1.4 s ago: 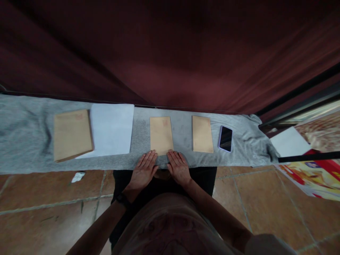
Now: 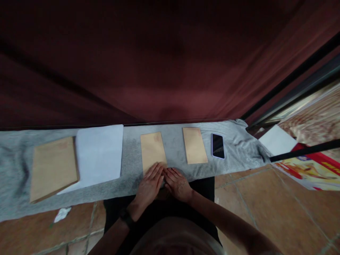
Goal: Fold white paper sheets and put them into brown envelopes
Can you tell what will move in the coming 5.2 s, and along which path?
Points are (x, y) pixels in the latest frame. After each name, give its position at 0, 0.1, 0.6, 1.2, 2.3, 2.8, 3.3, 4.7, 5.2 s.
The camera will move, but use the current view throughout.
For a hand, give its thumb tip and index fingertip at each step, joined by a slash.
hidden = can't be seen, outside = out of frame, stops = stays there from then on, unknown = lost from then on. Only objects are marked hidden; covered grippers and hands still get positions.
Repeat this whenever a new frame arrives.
left hand: (162, 178)/(164, 167) (164, 173)/(167, 163) (163, 148)/(163, 139) (164, 155)/(164, 146) (152, 185)/(152, 173) (149, 170)/(141, 160) (152, 170)/(146, 170) (158, 169)/(152, 165) (163, 166)/(166, 159)
right hand: (166, 185)/(161, 175) (165, 185)/(162, 176) (165, 185)/(160, 173) (165, 185)/(160, 173) (159, 187)/(156, 175) (159, 185)/(157, 173) (158, 177)/(156, 170) (168, 179)/(164, 170) (165, 181)/(162, 170)

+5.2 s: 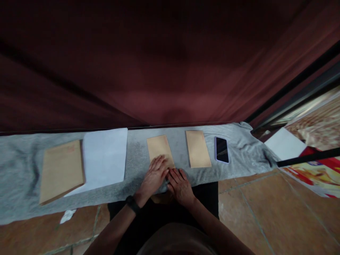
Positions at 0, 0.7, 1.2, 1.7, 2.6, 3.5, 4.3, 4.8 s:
left hand: (166, 170)/(169, 163) (166, 147)/(168, 139) (167, 162)/(171, 153) (165, 182)/(168, 169) (158, 196)/(159, 179) (170, 190)/(169, 176) (171, 189)/(172, 174) (170, 189)/(172, 174)
right hand: (168, 185)/(165, 174) (168, 185)/(164, 174) (168, 185)/(165, 174) (168, 185)/(166, 174) (174, 184)/(172, 173) (164, 175)/(158, 166) (162, 147)/(159, 140) (170, 171)/(165, 161)

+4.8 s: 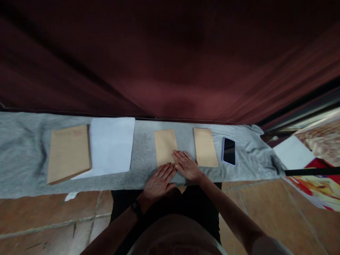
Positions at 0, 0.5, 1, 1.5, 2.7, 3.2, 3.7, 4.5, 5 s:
left hand: (175, 184)/(177, 170) (175, 185)/(177, 171) (176, 186)/(178, 171) (175, 186)/(174, 173) (167, 183)/(168, 169) (173, 180)/(171, 165) (181, 170)/(181, 158) (176, 148)/(176, 138) (162, 170)/(160, 159)
right hand: (176, 166)/(171, 155) (170, 160)/(164, 153) (160, 147)/(158, 139) (170, 168)/(166, 158) (180, 179)/(178, 168) (179, 179)/(178, 168) (180, 180)/(178, 169) (179, 179)/(178, 167) (179, 168)/(179, 161)

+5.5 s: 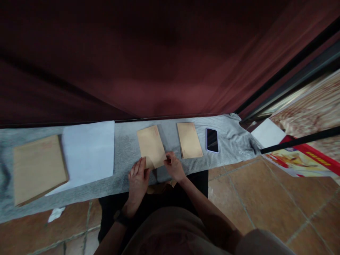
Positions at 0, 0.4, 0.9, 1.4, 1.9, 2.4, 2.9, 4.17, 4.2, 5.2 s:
brown envelope: (151, 147) (152, 147) (165, 139) (191, 139) (189, 139) stops
white paper sheet: (88, 152) (88, 152) (88, 152) (88, 152) (88, 152) (88, 152) (88, 152) (88, 154) (87, 155) (140, 155)
left hand: (148, 169)/(145, 159) (148, 167)/(144, 163) (165, 163)/(162, 161) (187, 155)/(187, 153) (184, 156)/(182, 148) (181, 157)/(183, 149) (180, 157)/(182, 148) (117, 171)/(100, 167) (117, 171)/(101, 167) (159, 173)/(163, 166)

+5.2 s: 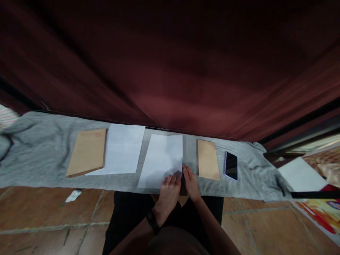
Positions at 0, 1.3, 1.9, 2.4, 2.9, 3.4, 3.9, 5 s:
left hand: (176, 183)/(181, 177) (158, 170)/(157, 162) (174, 152)/(173, 144) (165, 149)/(165, 141) (165, 149)/(165, 141) (169, 166)/(170, 156) (160, 177)/(156, 164) (153, 187)/(160, 182)
right hand: (185, 171)/(181, 166) (186, 169)/(183, 162) (170, 164)/(171, 155) (168, 147)/(169, 141) (175, 150)/(178, 143) (168, 168)/(170, 157) (176, 171)/(178, 161) (184, 190)/(182, 177)

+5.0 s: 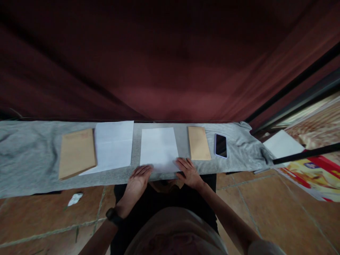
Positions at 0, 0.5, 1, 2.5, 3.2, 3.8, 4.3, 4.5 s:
white paper sheet: (159, 149) (161, 156) (161, 153) (161, 147) stops
left hand: (148, 175)/(155, 170) (144, 177)/(147, 171) (145, 162)/(145, 165) (146, 145)/(144, 148) (146, 145)/(144, 147) (158, 146)/(157, 138) stops
right hand: (179, 174)/(175, 163) (181, 170)/(176, 169) (180, 158)/(178, 161) (177, 143)/(179, 144) (163, 147)/(165, 139) (163, 149)/(164, 141) (156, 144)/(155, 138) (159, 144)/(159, 138)

